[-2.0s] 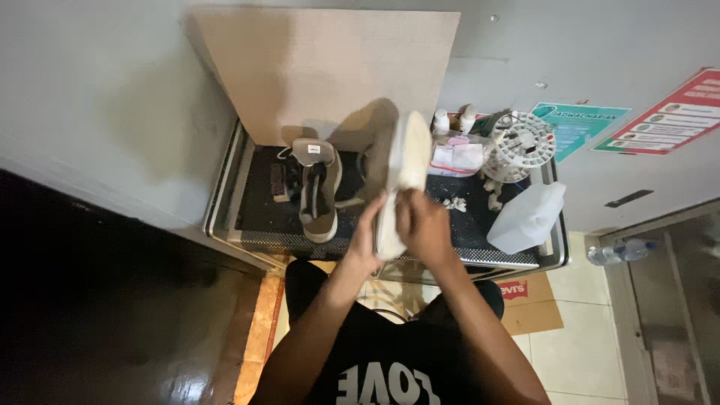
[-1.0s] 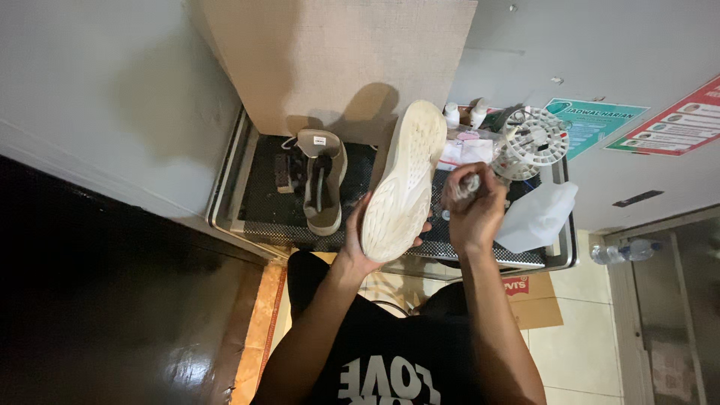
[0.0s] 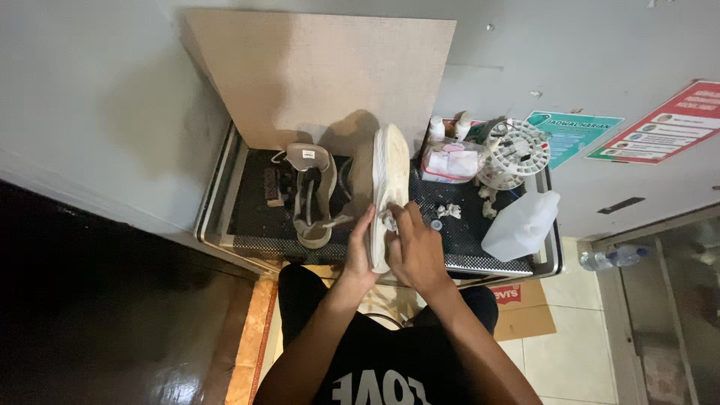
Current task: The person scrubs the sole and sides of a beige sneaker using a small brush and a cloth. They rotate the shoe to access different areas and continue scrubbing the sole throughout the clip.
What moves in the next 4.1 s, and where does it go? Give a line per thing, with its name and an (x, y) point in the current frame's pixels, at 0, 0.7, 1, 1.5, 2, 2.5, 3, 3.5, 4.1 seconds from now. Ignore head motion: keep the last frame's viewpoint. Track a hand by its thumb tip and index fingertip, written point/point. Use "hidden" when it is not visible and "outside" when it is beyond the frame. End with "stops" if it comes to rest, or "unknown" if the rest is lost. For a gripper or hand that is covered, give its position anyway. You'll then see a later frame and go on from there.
beige sneaker with white sole: (380, 194) (398, 202) (388, 203) (401, 204) (394, 199) (384, 189) (387, 191) (396, 201) (387, 191)
small crumpled white cloth: (389, 219) (388, 213) (396, 218) (406, 212) (406, 205) (388, 224) (396, 214) (403, 187) (387, 245)
left hand: (374, 210)/(392, 209) (379, 213)/(400, 213) (379, 211)/(399, 210) (393, 207)/(411, 208) (396, 208)/(410, 213) (380, 198)/(394, 205) (383, 203)/(401, 207) (391, 207)/(411, 215) (377, 201)/(396, 204)
right hand: (391, 238)/(388, 215) (406, 230)/(380, 214) (387, 229)/(403, 195) (422, 209)/(422, 210) (410, 214)/(410, 218) (384, 235)/(388, 238) (397, 224)/(396, 228) (404, 196)/(404, 197) (384, 256)/(383, 239)

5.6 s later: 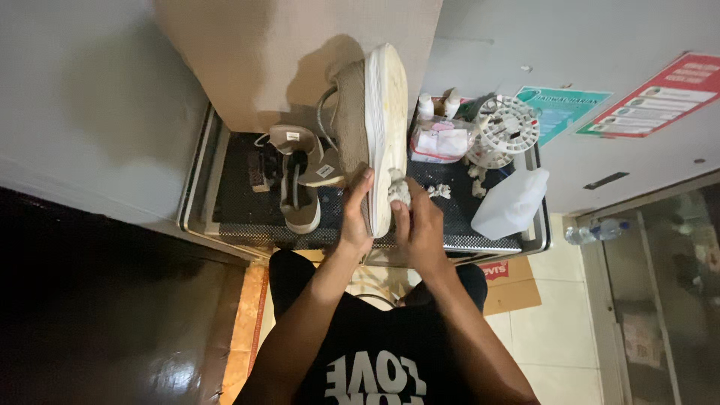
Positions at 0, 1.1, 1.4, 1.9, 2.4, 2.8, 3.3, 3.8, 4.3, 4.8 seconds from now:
beige sneaker with white sole: (374, 137) (367, 148) (369, 152) (375, 167) (379, 169) (383, 166) (355, 172) (349, 173) (352, 164) (369, 180)
small crumpled white cloth: (399, 192) (401, 207) (405, 197) (391, 182) (411, 189) (380, 171) (380, 209) (412, 184) (406, 206) (415, 190)
left hand: (374, 171)/(380, 171) (390, 183)/(370, 176) (391, 193)/(385, 186) (378, 174)/(389, 182) (349, 186)/(381, 185) (352, 190)/(381, 184) (346, 192)/(363, 188) (333, 188)/(361, 179) (334, 179)/(356, 171) (349, 189)/(376, 186)
right hand: (399, 206)/(405, 185) (393, 213)/(394, 220) (402, 202)/(403, 205) (390, 200)/(388, 176) (424, 195)/(422, 186) (386, 187)/(381, 168) (376, 217)/(377, 209) (418, 197)/(413, 190) (412, 214)/(423, 200) (417, 198)/(418, 192)

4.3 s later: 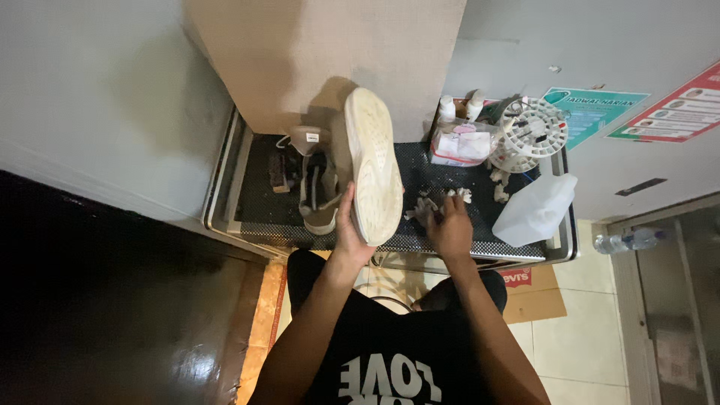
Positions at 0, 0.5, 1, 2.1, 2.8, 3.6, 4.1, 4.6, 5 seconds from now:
beige sneaker with white sole: (370, 166) (387, 184) (387, 179) (362, 172) (384, 172) (384, 179) (389, 179) (385, 171) (395, 176)
small crumpled white cloth: (424, 209) (434, 194) (397, 191) (416, 194) (410, 192) (401, 190) (419, 197) (394, 200) (403, 183)
left hand: (352, 182)/(374, 173) (366, 192)/(394, 190) (371, 187)/(392, 185) (362, 182)/(370, 182) (367, 179)/(390, 182) (373, 190)/(392, 188) (384, 199)/(400, 196) (389, 197)/(400, 198) (384, 188)/(404, 188)
right hand: (430, 218)/(442, 204) (436, 202)/(437, 195) (408, 216)/(398, 194) (436, 186)/(436, 179) (409, 210)/(406, 194) (393, 199)/(397, 179) (411, 204)/(421, 187) (396, 212)/(394, 209) (408, 192)/(407, 187)

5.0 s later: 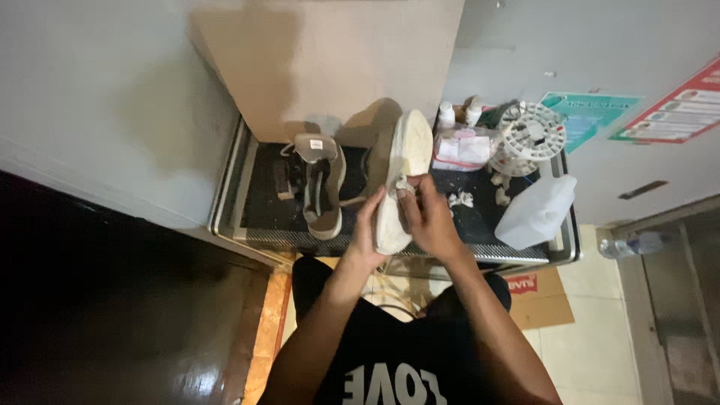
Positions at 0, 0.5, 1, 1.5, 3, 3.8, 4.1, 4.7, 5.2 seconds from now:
beige sneaker with white sole: (397, 180) (402, 185) (388, 171) (374, 159) (409, 168) (397, 167) (387, 152) (404, 181) (387, 183)
small crumpled white cloth: (405, 186) (411, 168) (402, 183) (394, 197) (420, 166) (402, 191) (388, 191) (421, 164) (437, 196)
left hand: (387, 191)/(407, 192) (407, 194)/(420, 199) (384, 174)/(400, 177) (387, 172)/(393, 180) (389, 180)/(415, 188) (383, 186)/(400, 187) (370, 175)/(387, 172) (386, 188)/(409, 192) (384, 198)/(398, 202)
right hand: (410, 195)/(409, 189) (415, 182)/(417, 180) (404, 193)/(402, 197) (394, 204)/(397, 209) (417, 176)/(418, 172) (402, 208)/(404, 204) (389, 206)/(392, 207) (424, 185)/(426, 185) (437, 205)/(435, 202)

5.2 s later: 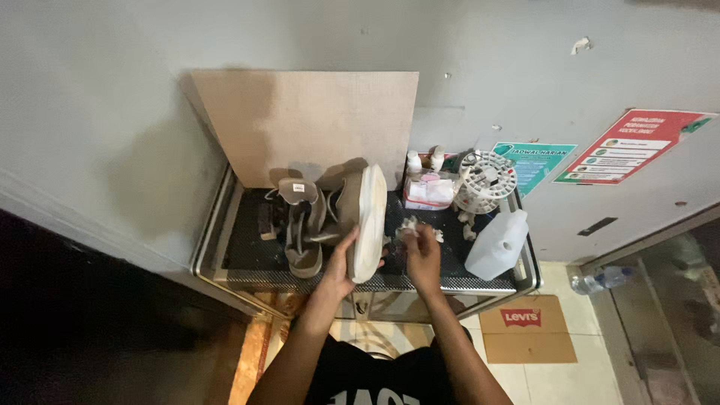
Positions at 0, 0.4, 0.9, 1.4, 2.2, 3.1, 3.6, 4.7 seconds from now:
beige sneaker with white sole: (362, 219) (376, 234) (377, 238) (375, 239) (376, 239) (369, 230) (366, 210) (366, 200)
small crumpled white cloth: (408, 230) (396, 231) (390, 241) (379, 230) (388, 223) (382, 243) (384, 207) (374, 197)
left hand: (360, 232)/(374, 237) (368, 229)/(385, 244) (371, 235)/(387, 246) (373, 230)/(388, 242) (373, 232)/(389, 246) (365, 228)/(379, 235) (359, 227)/(378, 229) (360, 229)/(370, 227)
right hand: (409, 237)/(407, 235) (396, 240)/(395, 226) (385, 245)/(384, 242) (378, 237)/(379, 225) (382, 225)/(389, 223) (384, 248)/(385, 251) (386, 216)/(384, 220) (381, 205)/(378, 208)

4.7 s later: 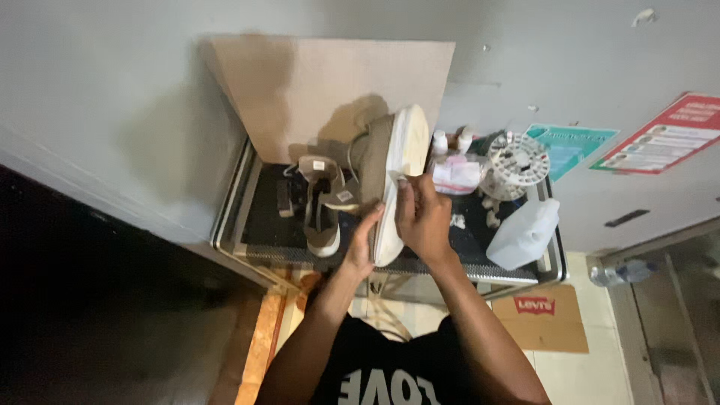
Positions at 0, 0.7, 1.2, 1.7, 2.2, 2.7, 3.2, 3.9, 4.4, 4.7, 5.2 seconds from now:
beige sneaker with white sole: (391, 183) (388, 191) (393, 190) (377, 168) (391, 170) (381, 182) (391, 181) (399, 193) (389, 184) (380, 179) (393, 188)
small crumpled white cloth: (403, 181) (396, 223) (418, 211) (403, 226) (415, 221) (417, 225) (407, 238) (419, 218) (407, 228) (406, 224) (407, 214)
left hand: (384, 212)/(393, 211) (378, 209)/(392, 208) (377, 203)/(399, 201) (380, 210)/(386, 212) (396, 213)/(397, 221) (355, 204)/(384, 197) (381, 210)/(398, 212) (396, 223)/(410, 221) (380, 213)/(399, 222) (377, 217)/(390, 225) (377, 233)/(393, 231)
right hand: (409, 190)/(406, 193) (394, 234)/(396, 234) (419, 213)/(415, 215) (403, 230)/(403, 242) (414, 227)/(414, 239) (417, 225)/(413, 233) (400, 243)/(403, 236) (415, 219)/(415, 219) (402, 227)/(401, 229) (403, 227)/(400, 226) (408, 215)/(402, 214)

